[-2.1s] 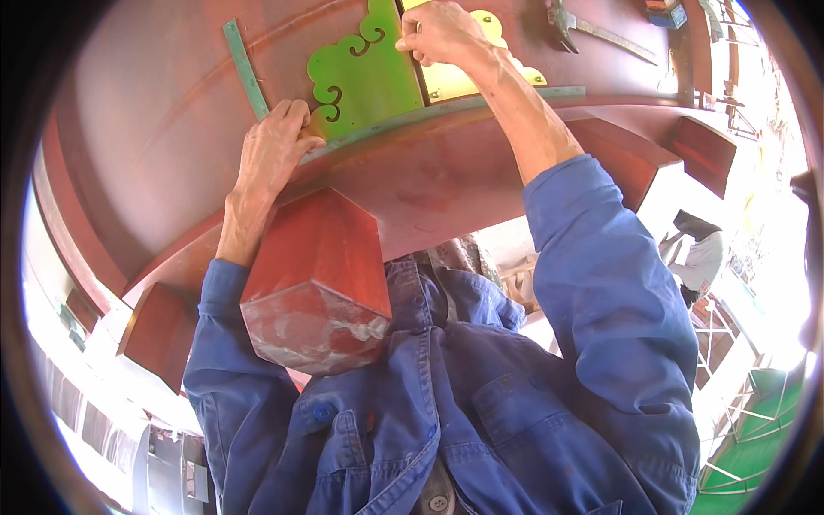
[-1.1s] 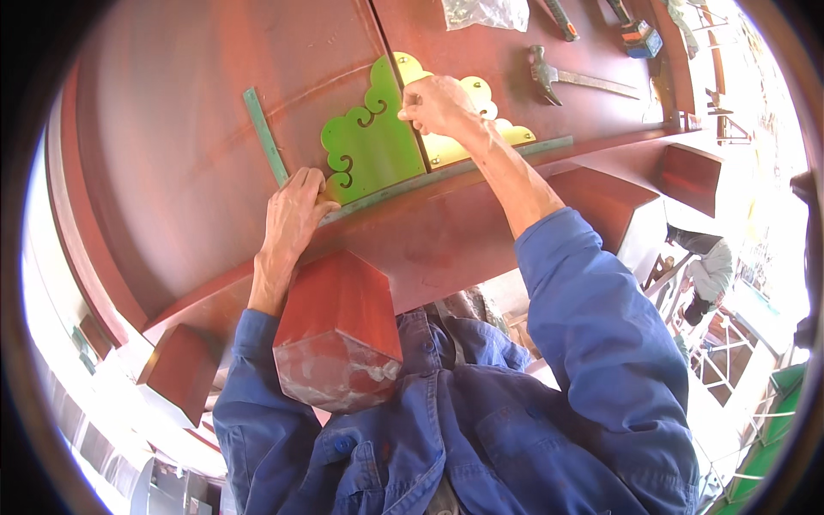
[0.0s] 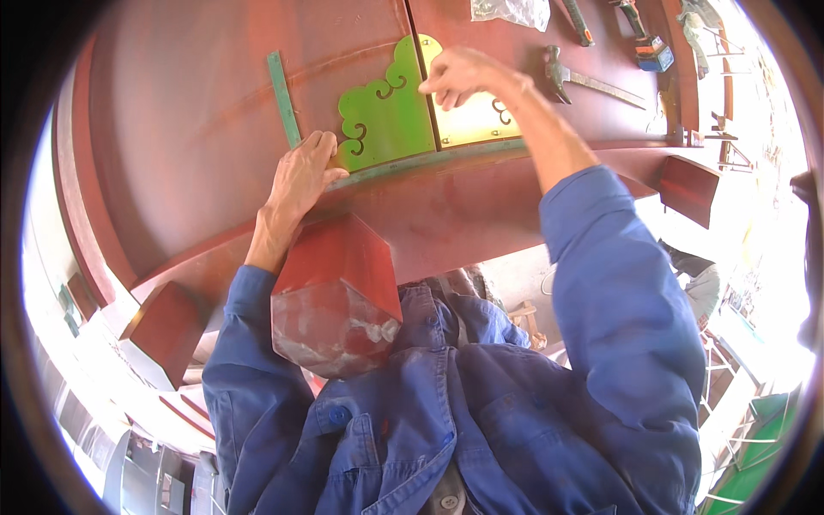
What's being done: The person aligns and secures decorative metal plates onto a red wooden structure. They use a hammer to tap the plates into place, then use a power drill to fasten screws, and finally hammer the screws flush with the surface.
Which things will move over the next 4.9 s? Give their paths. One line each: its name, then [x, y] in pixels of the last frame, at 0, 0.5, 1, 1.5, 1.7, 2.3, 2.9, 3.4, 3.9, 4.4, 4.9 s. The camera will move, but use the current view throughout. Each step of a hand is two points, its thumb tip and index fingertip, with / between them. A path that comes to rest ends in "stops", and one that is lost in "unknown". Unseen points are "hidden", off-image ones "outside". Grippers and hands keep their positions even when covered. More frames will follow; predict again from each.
left hand: [343, 171]/[327, 156] [304, 155]/[283, 174] [297, 152]/[283, 175] [293, 142]/[284, 165] [291, 144]/[284, 167] [290, 143]/[283, 167] [293, 144]/[281, 163] [375, 149]/[379, 84] [374, 166]/[382, 96] [354, 175]/[376, 104] [328, 132]/[313, 106]
right hand: [426, 86]/[439, 91] [570, 142]/[573, 131] [569, 139]/[571, 124] [567, 139]/[569, 124] [565, 139]/[569, 126] [518, 144]/[536, 138] [519, 140]/[541, 136] [519, 139]/[542, 136] [519, 140]/[539, 138] [523, 140]/[544, 138] [530, 140]/[548, 136]

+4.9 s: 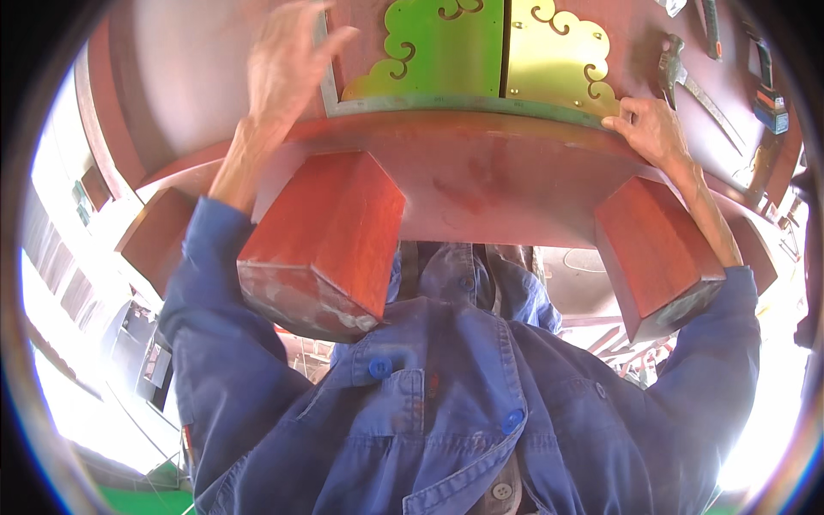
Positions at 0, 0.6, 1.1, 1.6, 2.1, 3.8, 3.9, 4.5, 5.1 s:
left hand: [357, 45]/[343, 13] [326, 40]/[305, 49] [362, 76]/[330, 69] [351, 98]/[332, 83] [351, 101]/[334, 86] [355, 97]/[337, 83] [356, 96]/[338, 82] [352, 94]/[329, 83] [359, 90]/[338, 79]
right hand: [609, 121]/[631, 125] [608, 121]/[635, 129] [609, 121]/[633, 128] [604, 121]/[628, 127] [600, 124]/[613, 125] [486, 45]/[515, 62] [487, 44]/[515, 62] [487, 48]/[516, 63] [494, 51]/[528, 64]

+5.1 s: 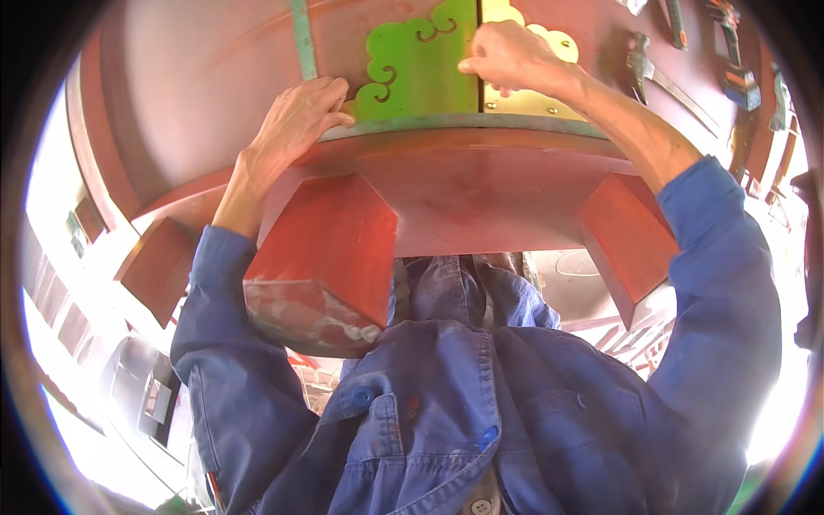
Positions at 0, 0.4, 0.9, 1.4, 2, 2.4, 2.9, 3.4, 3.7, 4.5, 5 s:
green-tinted scalloped metal plate: [429, 73] [438, 70] [441, 65] [444, 64] [453, 66] [432, 67] [397, 73] [422, 73] [421, 73] [432, 68] [410, 73]
green L-shaped metal square ruler: [422, 122] [422, 122] [422, 122] [422, 122] [422, 122] [422, 122] [392, 121] [407, 121] [403, 121] [415, 121] [415, 121]
left hand: [346, 114]/[326, 104] [348, 105]/[331, 102] [352, 103]/[335, 99] [425, 83]/[460, 20] [436, 91]/[474, 20] [411, 90]/[459, 21] [378, 99]/[416, 23] [409, 106]/[446, 30] [408, 105]/[447, 28] [415, 95]/[451, 23] [392, 100]/[436, 26]
right hand: [470, 68]/[502, 77] [476, 64]/[504, 77] [486, 63]/[510, 79] [479, 67]/[505, 76] [535, 89]/[559, 96] [545, 113]/[563, 111] [446, 115]/[455, 119] [462, 109]/[472, 115] [463, 107]/[471, 114] [480, 108]/[481, 115] [459, 105]/[462, 111]

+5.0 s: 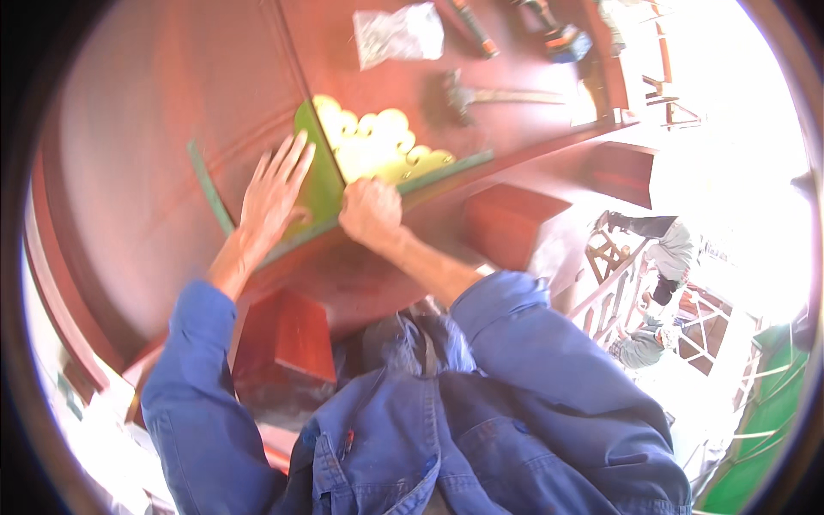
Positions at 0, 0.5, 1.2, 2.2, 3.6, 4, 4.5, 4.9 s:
green-tinted scalloped metal plate: [306, 188] [302, 182] [310, 187] [320, 184] [315, 180] [317, 175] [316, 182] [316, 183]
orange and black cordless drill: [548, 23] [548, 23] [550, 18] [419, 88] hidden hidden hidden [478, 54]
left hand: [301, 214]/[311, 144] [296, 222]/[301, 147] [308, 222]/[311, 145] [318, 216]/[321, 148] [317, 209]/[321, 138] [314, 202]/[325, 137] [314, 211]/[322, 140] [314, 213]/[322, 140]
right hand: [350, 199]/[355, 203] [426, 19]/[433, 12] [542, 17]/outside [405, 104]/[405, 94] [347, 37]/[353, 39] [351, 193]/[363, 191] stops

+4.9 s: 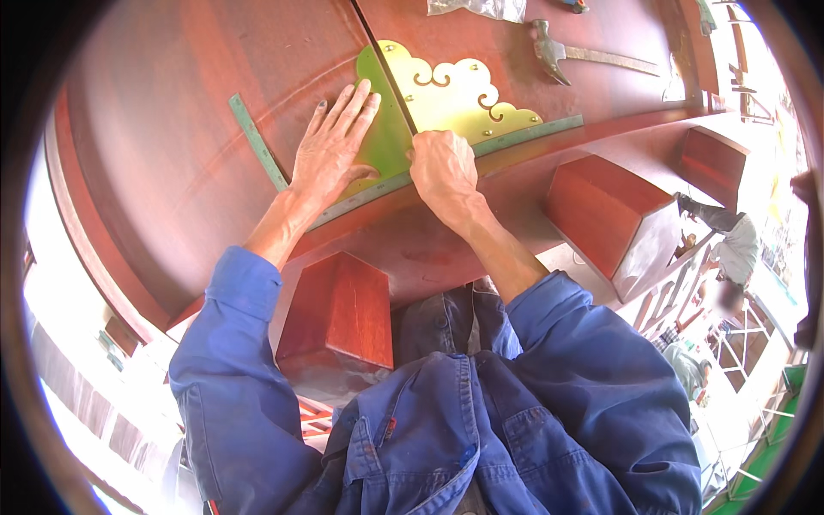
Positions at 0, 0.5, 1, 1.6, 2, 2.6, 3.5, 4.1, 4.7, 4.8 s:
right hand: [415, 152]/[424, 157] [425, 151]/[427, 159] [419, 147]/[424, 159] [412, 147]/[422, 157] [418, 147]/[425, 156] [446, 149]/[447, 153] [419, 158]/[441, 151] [404, 168]/[425, 153] stops

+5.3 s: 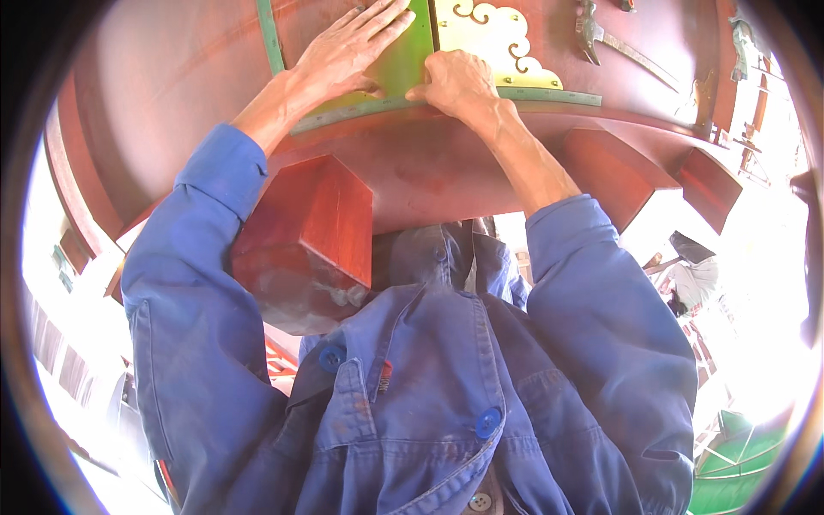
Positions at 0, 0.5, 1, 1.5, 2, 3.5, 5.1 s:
left hand: [380, 80]/[414, 12] [378, 77]/[413, 11] [364, 95]/[408, 16] [366, 95]/[417, 9] [354, 106]/[401, 16] [369, 103]/[398, 14] [374, 109]/[395, 22]
right hand: [412, 97]/[434, 88] [412, 94]/[436, 88] [405, 98]/[429, 88] [498, 21]/[513, 24] [561, 100]/[582, 97] [477, 94]/[513, 99] [480, 94]/[511, 99]

